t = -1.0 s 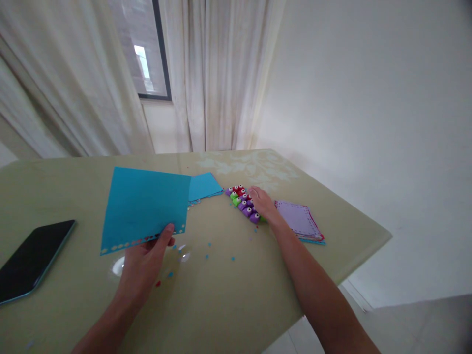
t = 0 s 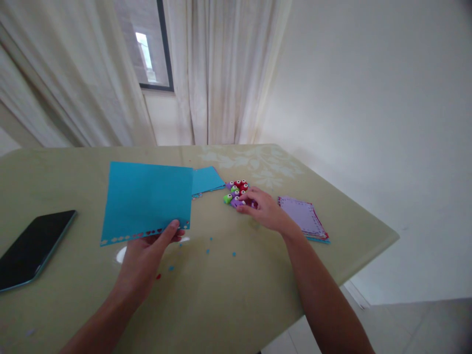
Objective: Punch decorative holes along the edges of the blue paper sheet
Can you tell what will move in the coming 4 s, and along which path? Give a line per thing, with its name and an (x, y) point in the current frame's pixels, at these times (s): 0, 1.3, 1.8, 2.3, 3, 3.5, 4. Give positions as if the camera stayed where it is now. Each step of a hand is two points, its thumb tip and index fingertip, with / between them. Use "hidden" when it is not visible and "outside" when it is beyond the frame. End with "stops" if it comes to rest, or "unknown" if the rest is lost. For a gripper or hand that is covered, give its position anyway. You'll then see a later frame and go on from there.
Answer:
blue paper sheet with punched edges: (149, 201) (169, 215) (168, 217) (166, 220) (156, 216) (132, 209) (152, 211)
purple craft punch: (237, 204) (206, 226) (205, 229) (208, 227) (196, 227) (189, 227) hidden
purple craft punch: hidden (238, 207) (238, 207) (238, 207) (238, 207) (238, 208) (216, 213)
left hand: (179, 221)/(178, 233) (197, 234)/(197, 240) (202, 232)/(199, 235) (198, 231)/(198, 235) (190, 229)/(190, 241) (172, 224)/(178, 234) (181, 226)/(184, 228)
right hand: (236, 209)/(238, 205) (199, 227)/(206, 227) (196, 229)/(205, 234) (192, 233)/(205, 233) (202, 226)/(201, 215) (240, 211)/(238, 208) (213, 220)/(214, 211)

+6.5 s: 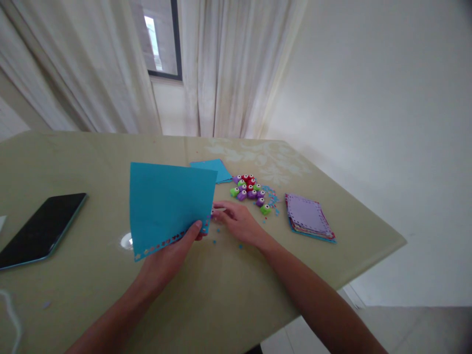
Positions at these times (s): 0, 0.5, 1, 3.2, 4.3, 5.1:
purple craft punch: (242, 196) (240, 199) (219, 208) (214, 214) hidden hidden
green craft punch: (235, 192) (235, 192) (235, 192) (235, 192) (234, 201) (221, 205)
left hand: (199, 222)/(200, 227) (200, 219)/(200, 226) (200, 221)/(200, 228) (205, 228)/(205, 225) (190, 217)/(184, 210) (200, 222)/(198, 221)
right hand: (214, 210)/(209, 206) (241, 201)/(240, 199) (217, 208)/(217, 207) (210, 210)/(213, 211) (236, 204)/(232, 199) (215, 209)/(222, 202)

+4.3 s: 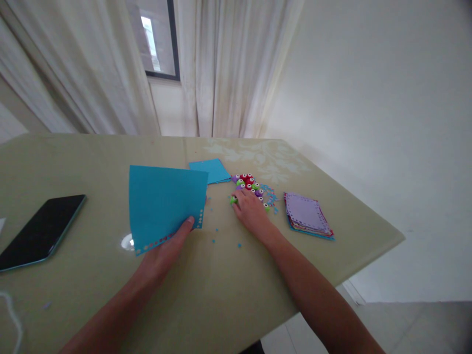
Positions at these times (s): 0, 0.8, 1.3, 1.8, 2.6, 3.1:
blue paper sheet with punched edges: (167, 204) (174, 207) (181, 209) (183, 209) (184, 209) (175, 207)
green craft punch: (233, 200) (220, 204) (218, 209) (215, 213) (217, 216) (224, 204)
left hand: (189, 216)/(183, 210) (199, 221)/(197, 220) (203, 226)/(200, 222) (202, 225)/(198, 224) (202, 224)/(201, 225) (195, 219)/(193, 227)
right hand: (235, 203)/(231, 198) (214, 208)/(220, 201) (210, 218)/(215, 206) (210, 215)/(213, 217) (207, 221)/(212, 219) (214, 211)/(215, 201)

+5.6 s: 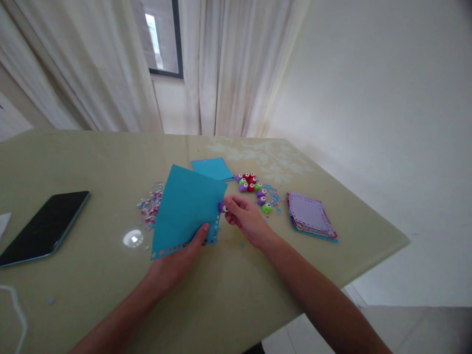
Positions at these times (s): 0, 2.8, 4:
blue paper sheet with punched edges: (188, 209) (176, 207) (190, 210)
purple craft punch: (261, 201) (250, 203) (224, 208)
left hand: (204, 228)/(199, 214) (195, 220)/(191, 213) (205, 225)/(199, 216)
right hand: (223, 199)/(222, 209) (253, 206)/(247, 201) (225, 200)/(223, 206)

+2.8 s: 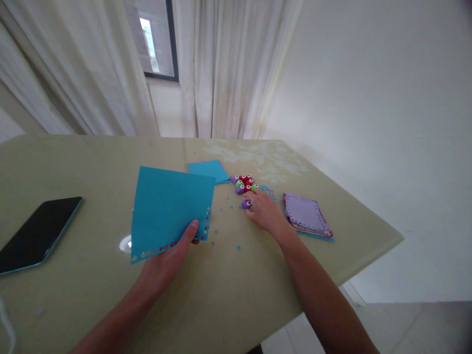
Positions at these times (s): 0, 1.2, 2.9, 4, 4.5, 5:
blue paper sheet with punched edges: (172, 210) (186, 213) hidden (175, 210) (181, 211) (183, 212)
purple craft punch: (246, 205) (220, 210) (224, 211) hidden hidden hidden
green craft punch: (262, 209) (262, 209) (262, 209) (225, 204) stops
left hand: (191, 222)/(187, 216) (201, 227)/(196, 219) unknown
right hand: (250, 207)/(244, 202) (220, 202)/(219, 208) (218, 215)/(216, 208) (224, 204)/(225, 198) (220, 207)/(222, 202) (218, 209)/(219, 207)

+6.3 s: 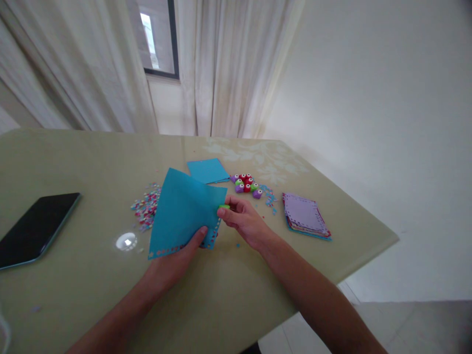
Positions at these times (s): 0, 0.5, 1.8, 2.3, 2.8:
blue paper sheet with punched edges: (187, 211) (176, 206) (181, 209) (186, 210) hidden
green craft punch: (223, 208) (221, 212) (216, 217) hidden hidden
purple craft punch: (257, 194) (257, 194) (224, 203) stops
left hand: (200, 226)/(191, 212) (193, 221)/(182, 207) (195, 223)/(181, 210) (200, 226)/(188, 210) unknown
right hand: (215, 210)/(216, 207) (217, 218)/(214, 211) (225, 198)/(224, 204) (224, 203)/(223, 201) (221, 202)/(220, 206)

